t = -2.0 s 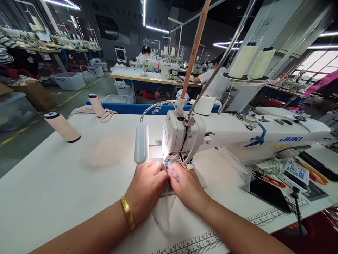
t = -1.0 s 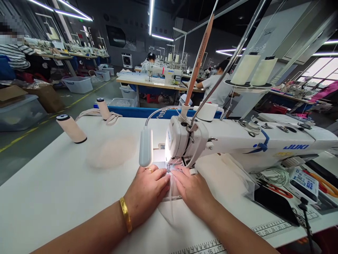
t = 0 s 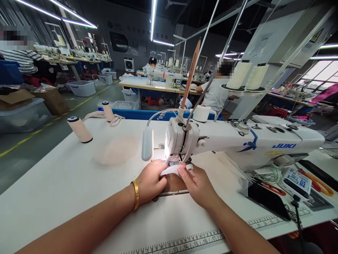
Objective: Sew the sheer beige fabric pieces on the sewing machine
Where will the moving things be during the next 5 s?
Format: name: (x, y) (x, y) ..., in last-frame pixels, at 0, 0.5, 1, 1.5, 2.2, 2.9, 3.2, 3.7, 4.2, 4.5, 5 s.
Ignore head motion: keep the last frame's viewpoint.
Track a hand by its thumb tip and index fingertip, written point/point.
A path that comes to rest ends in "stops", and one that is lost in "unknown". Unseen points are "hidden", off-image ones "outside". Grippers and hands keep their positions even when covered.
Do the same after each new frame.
sheer beige fabric piece: (171, 171) (170, 173) (169, 182) (171, 172) (170, 188) (169, 175) (169, 172) (170, 179) (169, 177) (169, 175) (168, 170)
left hand: (163, 177)/(164, 179) (169, 172)/(169, 178) (167, 176)/(169, 181) (167, 172)/(167, 180) (161, 186)/(164, 196) (162, 174)/(169, 178) (162, 173)/(166, 180) (163, 181)/(165, 189) (165, 179)/(166, 184) (162, 175)/(165, 180) (160, 169)/(161, 177)
right hand: (180, 167)/(180, 177) (181, 169)/(180, 180) (173, 184)/(173, 184) (179, 169)/(173, 174) (171, 199)/(176, 195) (177, 175)/(171, 175) (179, 169)/(173, 174) (172, 192)/(177, 191) (172, 187)/(173, 187) (172, 184)/(171, 183) (172, 181)/(169, 174)

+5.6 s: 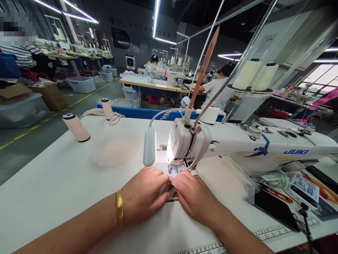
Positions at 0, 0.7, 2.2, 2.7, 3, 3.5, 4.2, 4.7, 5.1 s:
sheer beige fabric piece: (171, 181) (173, 185) (169, 173) (167, 169) (161, 198) (159, 195) (172, 196) stops
left hand: (166, 190)/(163, 193) (167, 185)/(168, 192) (163, 176)/(166, 182) (163, 175)/(165, 170) (154, 191)/(151, 199) (152, 174)/(150, 182) (165, 183)/(178, 176) (164, 179)/(170, 186) (164, 184)/(176, 180)
right hand: (180, 190)/(172, 191) (188, 189)/(183, 195) (186, 184)/(173, 181) (185, 180)/(173, 172) (170, 199)/(155, 194) (173, 222)/(165, 229) (177, 187)/(177, 194) (176, 187)/(176, 194) (176, 188)/(177, 197)

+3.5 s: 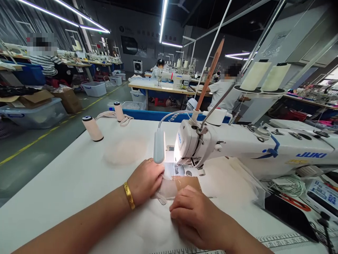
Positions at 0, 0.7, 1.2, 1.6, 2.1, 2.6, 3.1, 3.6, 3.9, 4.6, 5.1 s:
sheer beige fabric piece: (166, 192) (179, 193) (178, 193) (178, 193) (177, 194) (179, 196) (189, 215) (181, 197) (179, 197) (181, 191) (181, 188)
left hand: (159, 172)/(158, 179) (173, 181)/(185, 175) (172, 177)/(177, 183) (172, 181)/(183, 178) (171, 176)/(175, 183) (175, 180)/(178, 185) (188, 203)/(183, 212) (176, 184)/(176, 194) (176, 183)/(174, 191) (175, 182)/(174, 191) (175, 181)/(177, 182)
right hand: (181, 218)/(173, 223) (184, 185)/(183, 192) (183, 185)/(183, 192) (182, 186)/(184, 195) (183, 186)/(183, 195) (184, 187)/(182, 188) (196, 199)/(201, 206) (184, 178)/(188, 182) (185, 185)/(180, 189) (186, 179)/(180, 184) (188, 178)/(179, 177)

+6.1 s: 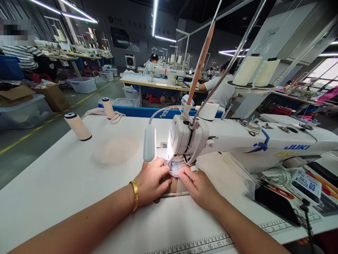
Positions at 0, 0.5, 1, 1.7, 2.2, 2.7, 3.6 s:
sheer beige fabric piece: (174, 171) (172, 182) (172, 180) (172, 175) (171, 172) (169, 170) (171, 177)
left hand: (167, 179)/(168, 178) (166, 182)/(170, 190) (166, 179)/(170, 186) (165, 176)/(169, 181) (165, 171)/(167, 174) (164, 182)/(159, 186) (166, 186)/(170, 194)
right hand: (180, 172)/(178, 180) (174, 198)/(178, 195) (174, 190)/(177, 189) (175, 183)/(174, 182) (177, 178)/(173, 173) (179, 181)/(172, 177) (182, 183)/(175, 187)

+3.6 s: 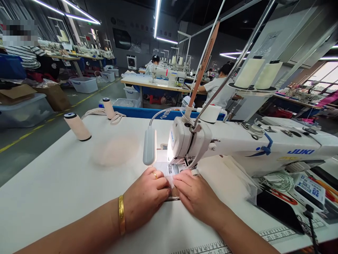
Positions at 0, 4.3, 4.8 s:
right hand: (182, 186)/(175, 190) (220, 174)/(216, 166) (210, 155)/(208, 152)

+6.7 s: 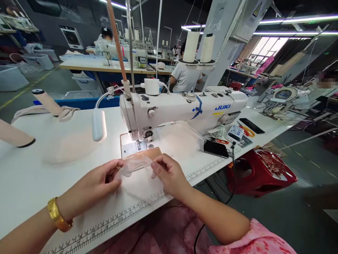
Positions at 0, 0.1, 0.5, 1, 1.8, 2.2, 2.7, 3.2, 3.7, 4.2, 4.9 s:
sheer beige fabric piece: (138, 173) (135, 171) (138, 179) (141, 174) (141, 177) (140, 180) stops
left hand: (122, 171)/(126, 164) (124, 171)/(128, 160) (140, 164)/(133, 169) (135, 161)/(131, 169) (137, 159)/(134, 164) (137, 162)/(134, 164) (138, 163)/(135, 163) (137, 164)/(131, 167) (137, 164)/(132, 167) (138, 163)/(136, 164) (138, 163)/(134, 165)
right hand: (150, 163)/(153, 169) (150, 163)/(153, 170) (149, 170)/(151, 175) (140, 157)/(140, 161) (138, 159)/(140, 163) (137, 160)/(140, 164) stops

